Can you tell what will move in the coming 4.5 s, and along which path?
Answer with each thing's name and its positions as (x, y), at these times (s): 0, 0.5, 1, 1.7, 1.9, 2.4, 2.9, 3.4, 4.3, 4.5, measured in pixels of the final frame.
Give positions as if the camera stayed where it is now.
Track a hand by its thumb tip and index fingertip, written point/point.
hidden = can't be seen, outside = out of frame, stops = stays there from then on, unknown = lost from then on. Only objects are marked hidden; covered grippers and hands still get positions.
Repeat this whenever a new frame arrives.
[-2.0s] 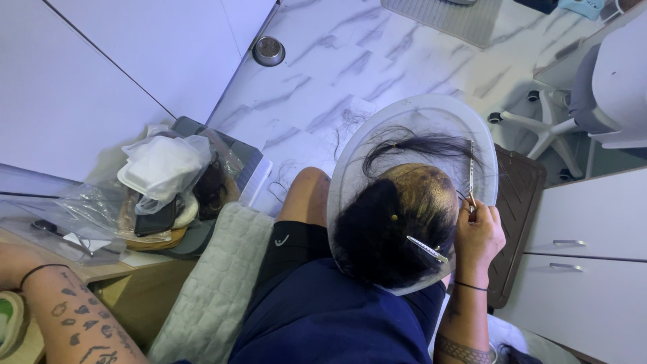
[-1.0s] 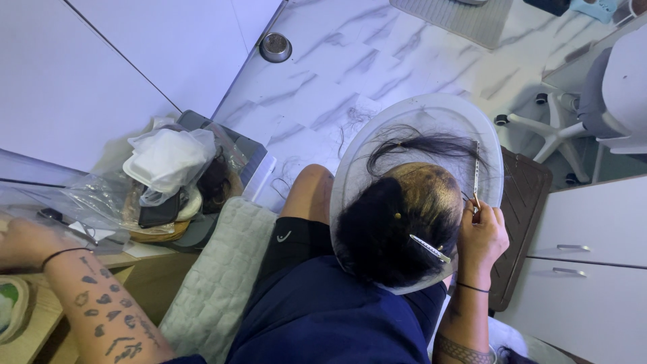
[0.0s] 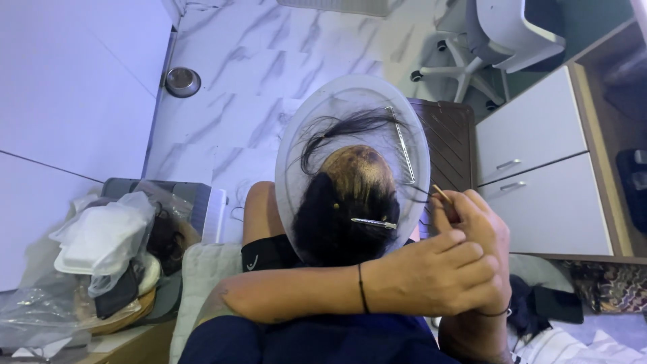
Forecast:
yellow-handled ventilating needle: (443, 195) (432, 195) (436, 192) (424, 218) (391, 298) (383, 301) (393, 272) (389, 205) (384, 118) (363, 123)
left hand: (483, 280)/(481, 276) (484, 292)/(475, 284) (479, 305)/(481, 298) (406, 257)/(419, 253) (388, 261)/(408, 234) (367, 289)/(383, 285) (366, 266)/(367, 265) (369, 231)/(370, 228) (347, 213)/(349, 214) (345, 213)/(347, 213)
right hand: (435, 205)/(437, 206) (424, 207)/(425, 204) (426, 205)/(427, 203) (425, 229)/(425, 223) (387, 287)/(384, 279) (372, 288)/(366, 279) (376, 266)/(374, 260) (399, 236)/(391, 234) (392, 113)/(372, 114) (365, 116)/(347, 125)

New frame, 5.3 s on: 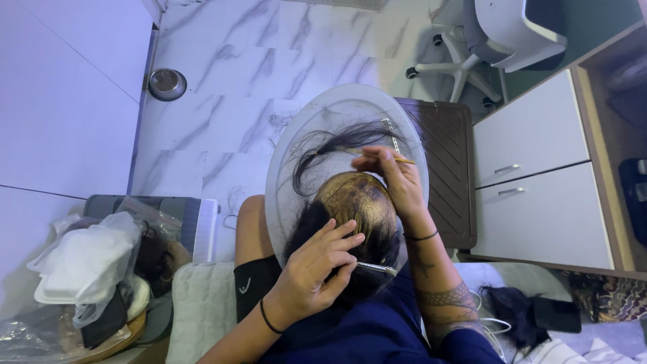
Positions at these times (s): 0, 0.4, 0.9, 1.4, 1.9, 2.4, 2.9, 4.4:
yellow-handled ventilating needle: (390, 158) (431, 182) (444, 200) (444, 206) (453, 207) (450, 211) (459, 215) (420, 252)
left hand: (353, 264)/(355, 264) (351, 262)/(351, 263) (349, 266)/(350, 266) (352, 272)/(352, 271) (319, 305)/(318, 306) outside unknown
right hand: (386, 153)/(366, 152) (431, 183)/(424, 174) (440, 202)/(439, 191) (439, 209)/(440, 200) (451, 208)/(448, 203) (449, 214)/(447, 206) (457, 214)/(456, 210) (413, 250)/(417, 249)

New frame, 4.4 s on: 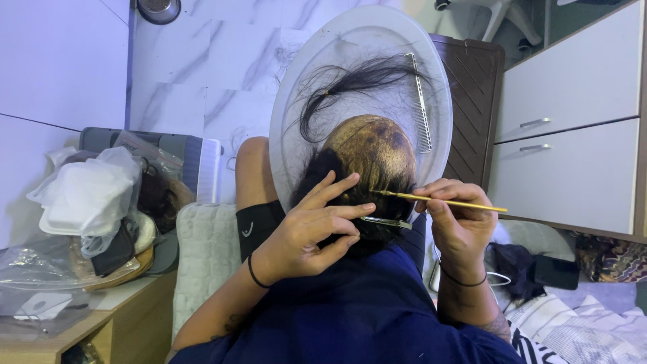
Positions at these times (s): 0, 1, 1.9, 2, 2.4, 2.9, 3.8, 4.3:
yellow-handled ventilating needle: (441, 201) (426, 183) (422, 187) (423, 187) (423, 186) (430, 182) (433, 193) (441, 169)
left hand: (356, 236)/(354, 239) (356, 234)/(354, 235) (355, 201)/(351, 198) (354, 197)/(350, 194) (344, 194)/(345, 197) (353, 193)/(352, 195) (357, 195)/(356, 196) (357, 198)/(354, 200)
right hand: (434, 199)/(438, 198) (426, 183)/(433, 180) (418, 191)/(430, 182) (418, 190)/(430, 181) (420, 188)/(432, 181) (428, 183)/(442, 176) (430, 192)/(445, 187) (434, 170)/(451, 166)

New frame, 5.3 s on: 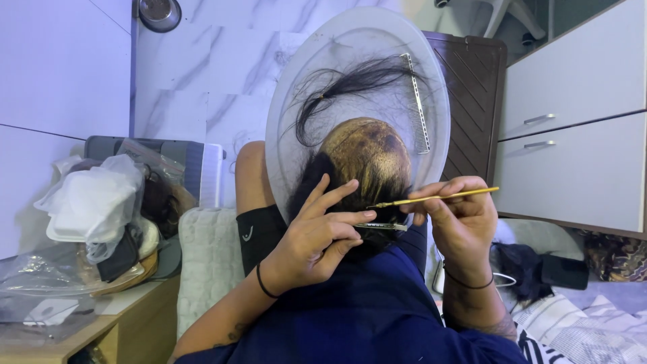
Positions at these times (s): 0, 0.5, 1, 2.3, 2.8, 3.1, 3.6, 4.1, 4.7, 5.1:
yellow-handled ventilating needle: (436, 197) (433, 199) (417, 189) (426, 189) (426, 194) (431, 200) (435, 172) (463, 140) (433, 192) (432, 191)
left hand: (364, 239)/(359, 239) (364, 240)/(360, 240) (363, 239)/(359, 239) (343, 202)/(343, 205) (346, 204)/(344, 207) (344, 201)/(343, 204) (342, 203)/(340, 204) (371, 241)/(367, 240) stops
right hand: (431, 202)/(449, 194) (424, 202)/(443, 196) (413, 190)/(427, 183) (425, 188)/(440, 182) (423, 195)/(440, 188) (428, 197)/(443, 193) (425, 175)/(443, 170) (460, 138)/(468, 141) (427, 196)/(445, 189) (427, 193)/(444, 186)

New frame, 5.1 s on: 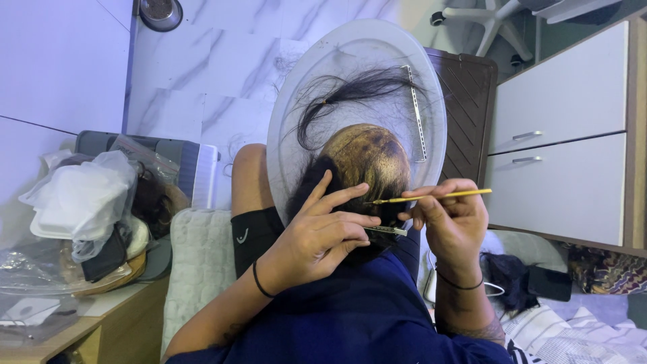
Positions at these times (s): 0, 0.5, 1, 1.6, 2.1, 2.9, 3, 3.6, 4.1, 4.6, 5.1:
yellow-handled ventilating needle: (431, 196) (416, 191) (418, 193) (423, 189) (425, 196) (434, 175) (433, 169) (458, 128) (431, 195) (423, 186) (416, 191)
left hand: (372, 241)/(368, 241) (369, 241)/(365, 240) (349, 204)/(345, 202) (346, 201)/(345, 203) (351, 204)/(349, 206) (347, 201)/(346, 205) (348, 201)/(345, 205) (370, 241)/(366, 241) (373, 242)/(370, 241) (374, 243)/(369, 243) (355, 220)/(349, 217)
right hand: (425, 198)/(442, 192) (413, 192)/(424, 185) (413, 196)/(425, 186) (421, 192)/(436, 184) (421, 197)/(436, 190) (425, 176)/(440, 172) (424, 169)/(440, 165) (457, 125)/(461, 129) (425, 198)/(439, 191) (422, 186)/(433, 181) (412, 191)/(424, 185)

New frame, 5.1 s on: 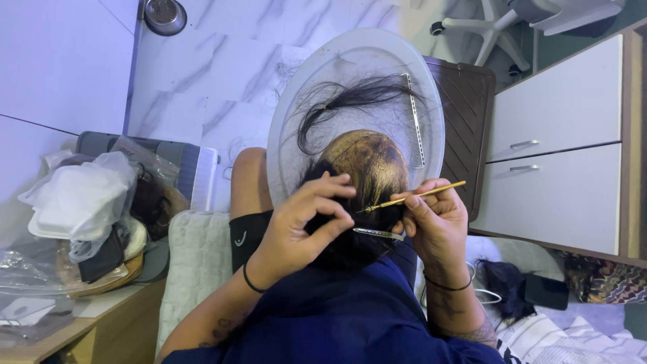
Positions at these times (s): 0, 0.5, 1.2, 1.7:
left hand: (353, 224)/(348, 220) (340, 206)/(340, 209) (351, 207)/(350, 208) (346, 202)/(345, 206)
right hand: (411, 197)/(422, 190) (413, 197)/(424, 191) (422, 196)/(433, 191) (418, 201)/(434, 196)

